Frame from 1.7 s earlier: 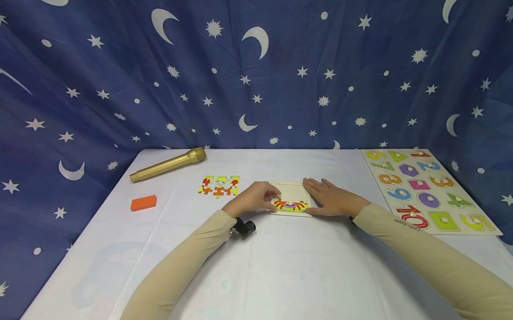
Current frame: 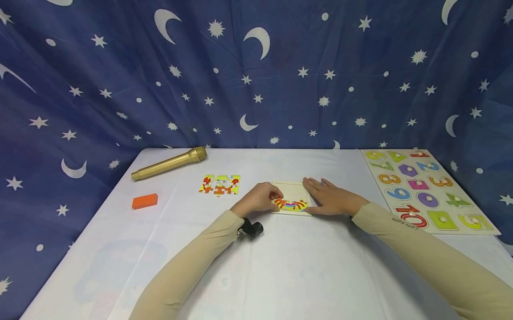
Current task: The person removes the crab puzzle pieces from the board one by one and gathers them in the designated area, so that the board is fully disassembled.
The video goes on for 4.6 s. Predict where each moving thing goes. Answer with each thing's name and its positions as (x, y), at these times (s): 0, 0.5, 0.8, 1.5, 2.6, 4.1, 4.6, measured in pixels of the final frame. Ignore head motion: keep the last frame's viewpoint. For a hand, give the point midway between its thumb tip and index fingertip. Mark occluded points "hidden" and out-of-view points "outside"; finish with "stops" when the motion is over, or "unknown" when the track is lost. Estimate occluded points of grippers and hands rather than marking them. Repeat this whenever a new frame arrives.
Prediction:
crab puzzle corner piece with orange-red legs: (280, 204) (280, 203) (280, 204) (280, 203) (280, 203) (249, 201) (208, 199)
left hand: (280, 205) (281, 205) (283, 205) (283, 207) (279, 203) (249, 200) (207, 197)

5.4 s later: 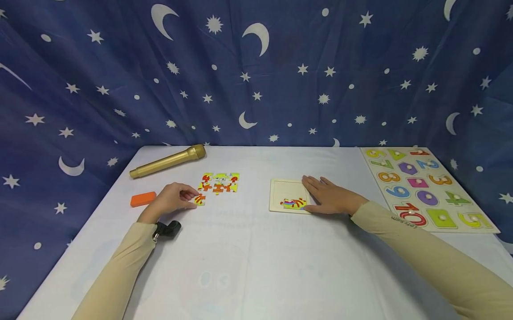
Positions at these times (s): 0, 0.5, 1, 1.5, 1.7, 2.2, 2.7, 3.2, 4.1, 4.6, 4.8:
left hand: (196, 201) (196, 199) (195, 198) (198, 193) (211, 186) (265, 191) (286, 202) stops

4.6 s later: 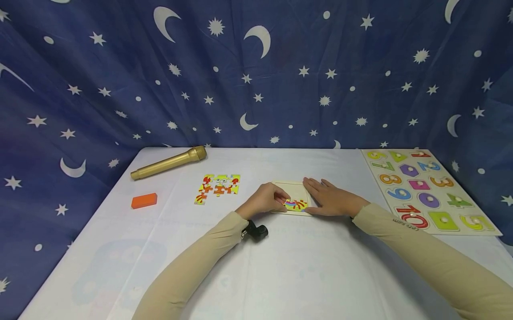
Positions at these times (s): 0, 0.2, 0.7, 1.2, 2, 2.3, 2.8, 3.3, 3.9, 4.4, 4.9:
crab puzzle edge piece with purple and blue stripes: (291, 204) (289, 203) (262, 193) (218, 190) (217, 200) stops
left hand: (287, 205) (286, 204) (258, 194) (216, 192) (213, 201) (213, 201) (212, 201) (215, 197) (262, 192) (293, 203) (298, 206)

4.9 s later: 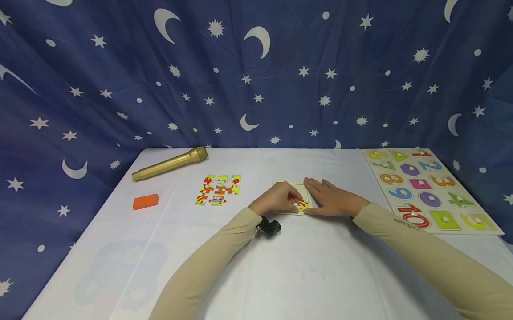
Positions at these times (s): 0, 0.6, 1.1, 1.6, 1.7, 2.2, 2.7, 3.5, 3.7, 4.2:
yellow crab puzzle corner piece with red legs: (302, 205) (303, 205) (303, 205) (303, 205) (303, 204) (287, 198) (240, 191) (232, 201) (232, 201) hidden
left hand: (299, 206) (300, 206) (300, 205) (300, 206) (300, 206) (284, 199) (239, 194) (229, 202) (228, 202) unknown

